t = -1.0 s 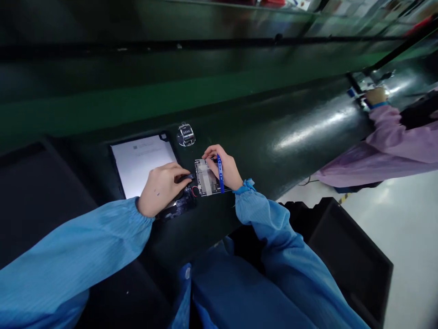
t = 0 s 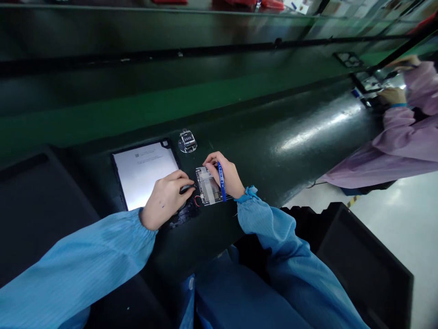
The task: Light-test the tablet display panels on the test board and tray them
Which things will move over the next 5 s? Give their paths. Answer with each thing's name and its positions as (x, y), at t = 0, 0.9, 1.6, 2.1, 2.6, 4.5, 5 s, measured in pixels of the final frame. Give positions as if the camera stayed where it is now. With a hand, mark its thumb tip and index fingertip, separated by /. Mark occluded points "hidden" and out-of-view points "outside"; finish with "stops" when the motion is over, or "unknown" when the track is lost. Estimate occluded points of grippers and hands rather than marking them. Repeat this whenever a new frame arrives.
blue pen: (222, 182) (218, 184) (212, 190) (204, 207) (201, 205) (238, 188) (227, 184)
tablet display panel: (149, 178) (148, 178) (152, 185) (161, 194) (160, 194) hidden (132, 177)
small test circuit board: (211, 185) (210, 185) (213, 193) (233, 182) (233, 182) (218, 185) (207, 179)
right hand: (206, 163)/(206, 163) (204, 182)/(202, 162) (198, 188)/(198, 166) (184, 199)/(183, 172) (183, 195)/(178, 174) (215, 187)/(217, 157) (220, 163)/(214, 163)

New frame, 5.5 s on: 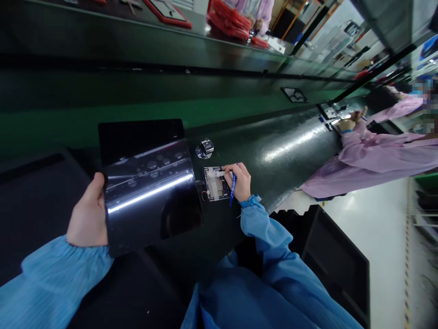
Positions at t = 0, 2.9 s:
blue pen: (233, 190) (262, 191)
tablet display panel: (149, 186) (163, 187)
left hand: (109, 173)/(98, 171) (115, 196)/(111, 198)
right hand: (227, 171)/(225, 175) (204, 199)/(212, 202)

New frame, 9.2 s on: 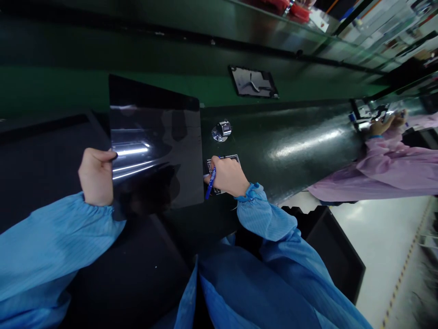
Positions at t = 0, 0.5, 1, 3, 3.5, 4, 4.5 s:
blue pen: (211, 184) (231, 153) (247, 150) (340, 222) (383, 301) outside outside
empty black foam tray: (103, 256) (103, 256) (103, 256) (276, 126) (292, 169) outside (348, 318)
right hand: (209, 174)/(213, 168) (226, 138)/(224, 124) (244, 131)/(243, 119) (337, 189)/(346, 172) (384, 272)/(392, 241) outside outside

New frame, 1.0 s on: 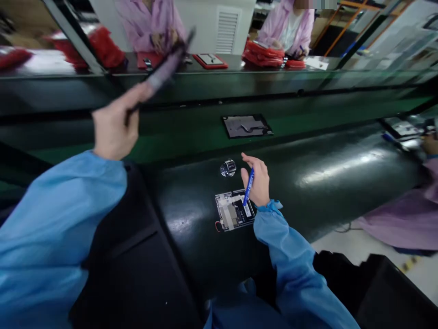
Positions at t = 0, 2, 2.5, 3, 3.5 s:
blue pen: (248, 186) (366, 276) outside hidden hidden
empty black foam tray: (127, 251) (261, 167) (275, 205) outside outside
right hand: (243, 169)/(241, 160) (341, 232)/(358, 209) outside unknown

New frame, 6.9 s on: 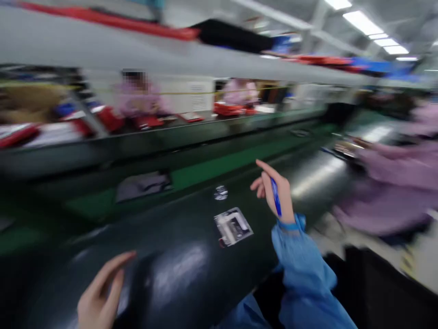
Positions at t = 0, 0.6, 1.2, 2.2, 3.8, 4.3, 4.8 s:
blue pen: (276, 196) (195, 265) (146, 307) (178, 248) (249, 230) (247, 232) (242, 235)
black foam tray with panels: hidden hidden outside (121, 311) hidden (123, 319) (123, 319)
tablet display panel: hidden outside outside (112, 259) hidden hidden hidden
left hand: (125, 268)/(132, 257) outside outside outside unknown
right hand: (258, 174)/(254, 162) (174, 254)/(168, 260) (112, 327)/(115, 274) (171, 245)/(164, 218) (243, 215)/(237, 210) (240, 219)/(237, 211) (231, 241)/(228, 215)

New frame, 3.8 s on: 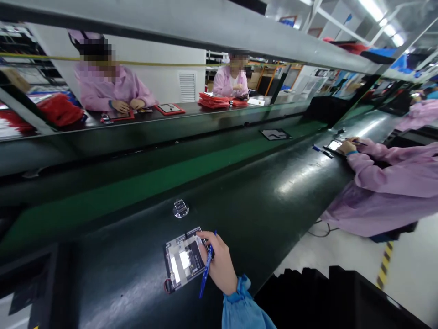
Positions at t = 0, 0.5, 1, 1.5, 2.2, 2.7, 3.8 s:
blue pen: (206, 271) (205, 272) (200, 273) (198, 268) (145, 292) (128, 290) (187, 253)
small test circuit board: (186, 259) (184, 261) (187, 252) (188, 245) (188, 244) (188, 244) (181, 251)
tablet display panel: hidden hidden hidden (124, 265) (109, 262) (111, 254) (116, 249)
right hand: (202, 246)/(196, 237) (198, 251)/(194, 239) (183, 284)/(184, 243) (183, 271)/(185, 240) (117, 279)/(124, 276) (98, 293)/(109, 301) (171, 243)/(168, 236)

